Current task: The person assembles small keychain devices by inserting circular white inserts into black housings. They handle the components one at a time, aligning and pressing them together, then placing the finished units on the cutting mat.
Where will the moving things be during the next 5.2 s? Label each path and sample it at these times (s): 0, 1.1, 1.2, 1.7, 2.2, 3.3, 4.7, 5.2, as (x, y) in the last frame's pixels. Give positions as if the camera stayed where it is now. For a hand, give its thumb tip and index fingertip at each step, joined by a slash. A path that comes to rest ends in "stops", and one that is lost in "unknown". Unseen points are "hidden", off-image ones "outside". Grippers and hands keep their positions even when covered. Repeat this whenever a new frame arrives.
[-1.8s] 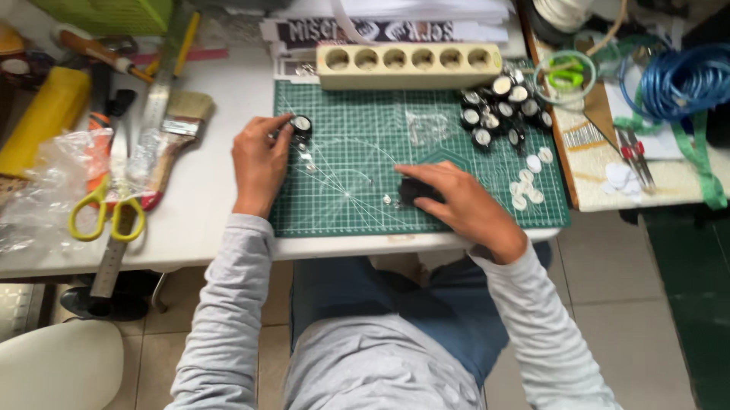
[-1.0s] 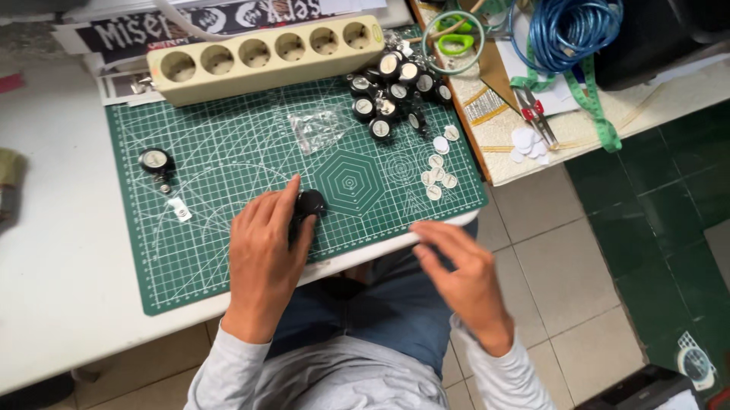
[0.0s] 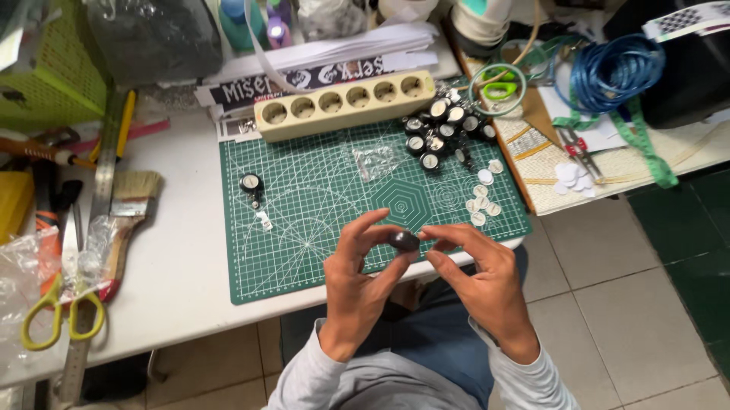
black badge reel with clear strap: (404, 240) (388, 272) (382, 262) (370, 220) (370, 222) (371, 223) (379, 222) (379, 222)
left hand: (414, 256)/(388, 215) (379, 279)/(382, 255) (373, 275)/(374, 251) (362, 233)/(360, 208) (363, 236)/(358, 214) (363, 234)/(357, 213) (353, 238)/(357, 217) (354, 235)/(356, 216)
right hand: (429, 258)/(427, 232) (403, 286)/(396, 256) (399, 280)/(391, 251) (385, 239)/(378, 214) (386, 243)/(381, 217) (390, 243)/(383, 219) (478, 202)/(478, 182) (471, 200)/(474, 185)

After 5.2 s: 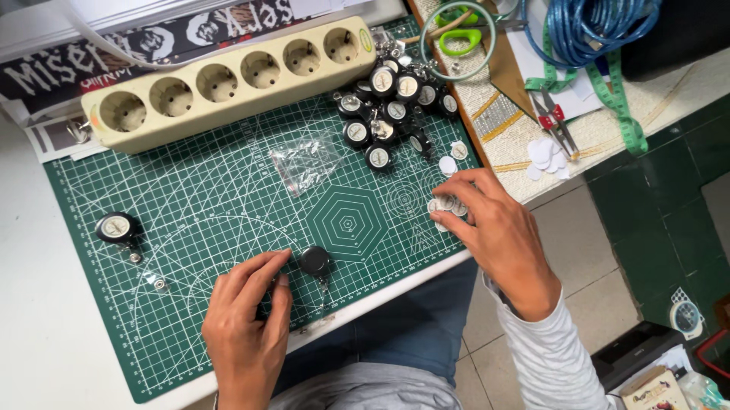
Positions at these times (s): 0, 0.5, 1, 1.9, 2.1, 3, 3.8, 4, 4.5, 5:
round white logo sticker: hidden hidden hidden (458, 209) (452, 208) (427, 269) outside outside (355, 396) (357, 403)
left hand: (285, 277)/(285, 250) (286, 272)/(286, 248) (282, 272)/(284, 247) (287, 268)/(287, 246) (288, 268)/(287, 245) (317, 333)/(310, 303) outside outside outside/(338, 401) outside
right hand: (438, 214)/(442, 192) (483, 215)/(484, 197) (474, 207)/(471, 186) (453, 216)/(459, 198) (459, 211)/(466, 201) (439, 266)/(431, 254) (378, 401)/(354, 386) (378, 400)/(353, 383) (373, 397)/(355, 378) (377, 388)/(361, 376)

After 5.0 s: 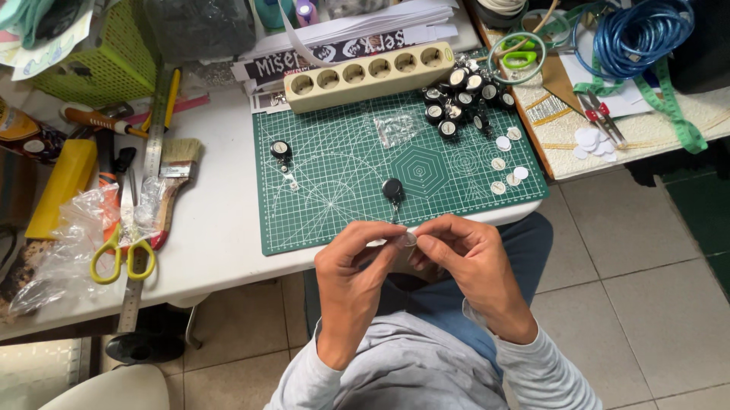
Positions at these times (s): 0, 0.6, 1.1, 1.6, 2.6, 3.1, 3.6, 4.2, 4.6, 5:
left hand: (398, 242)/(400, 230) (409, 256)/(408, 236) (407, 257)/(406, 240) (404, 255)/(404, 241) (401, 255)/(403, 242) (403, 256)/(401, 243) (403, 257)/(401, 242) (400, 260)/(398, 246) stops
right hand: (423, 242)/(413, 239) (424, 249)/(414, 245) (423, 250)/(413, 247) (422, 250)/(411, 245) (420, 250)/(410, 245) (420, 250)/(410, 245) (418, 251)/(409, 245) (420, 257)/(412, 249) stops

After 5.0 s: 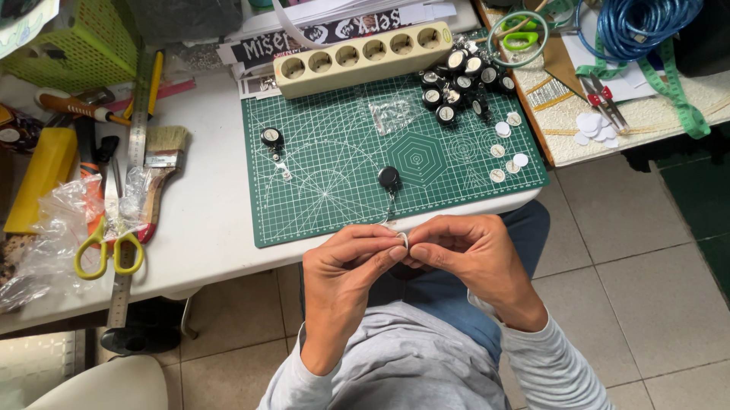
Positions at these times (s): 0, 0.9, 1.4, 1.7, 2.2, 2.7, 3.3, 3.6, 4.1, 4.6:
round white logo sticker: (405, 240) (402, 243) (406, 240) (413, 246) (405, 237) (404, 221) (401, 223) (395, 220) (399, 218) (407, 220)
white round sticker backing paper: hidden hidden hidden (416, 248) (540, 183) (595, 122) hidden hidden hidden hidden
left hand: (396, 253)/(397, 241) (394, 255)/(393, 243) (401, 253)/(400, 238) (406, 251)/(408, 241) (393, 233)/(400, 235) (388, 219)/(396, 221) (387, 224)/(392, 225) (382, 223)/(375, 212) (387, 223)/(375, 206) (401, 229)/(387, 212)
right hand: (419, 252)/(410, 242) (416, 253)/(406, 245) (421, 249)/(412, 244) (427, 250)/(418, 247) (551, 187)/(548, 183) (610, 121)/(617, 116) (417, 246)/(434, 228) (395, 238)/(419, 233) (395, 232)/(416, 233) (408, 228)/(436, 217)

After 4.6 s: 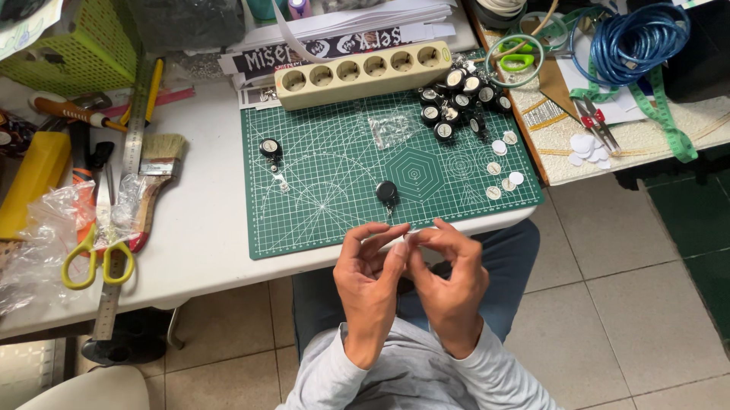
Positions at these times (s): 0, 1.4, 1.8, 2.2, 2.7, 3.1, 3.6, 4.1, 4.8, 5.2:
round white logo sticker: (406, 237) (395, 230) (407, 229) (402, 229) (398, 223) (400, 215) (398, 214) (404, 207) (396, 201) (392, 202)
left hand: (400, 246)/(386, 228) (391, 238)/(393, 237) (391, 240)/(390, 231) (391, 236)/(392, 230) (387, 223)/(391, 224) (389, 214)/(391, 214) (385, 211)/(387, 209) (382, 202)/(376, 192) (380, 189)/(367, 166) (379, 189)/(367, 169)
right hand: (407, 246)/(436, 235) (396, 244)/(417, 239) (418, 235)/(440, 203) (415, 236)/(428, 206) (417, 224)/(417, 209) (415, 217)/(410, 214) (412, 217)/(408, 217) (413, 207)/(414, 207) (405, 196)/(405, 197) (400, 198)/(401, 196)

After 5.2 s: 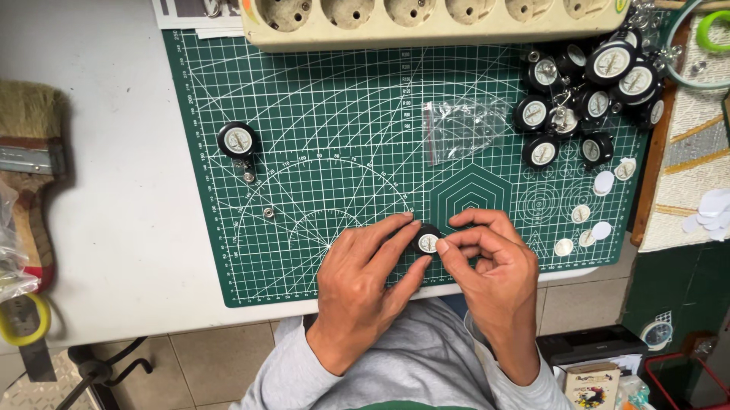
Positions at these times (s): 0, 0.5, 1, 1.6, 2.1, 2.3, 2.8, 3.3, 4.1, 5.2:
round white logo sticker: (429, 243) (429, 242) (427, 245) (428, 244) (428, 243) (428, 243) (427, 241) (430, 241) (427, 236) (445, 264)
right hand: (442, 243)/(445, 240) (442, 244)/(445, 240) (440, 245)/(443, 240) (439, 247)/(442, 241) (439, 246)/(443, 242) (438, 245)/(443, 243) (436, 243)/(443, 243) (435, 239)/(447, 242) (443, 232)/(444, 217) (462, 266)/(454, 238)

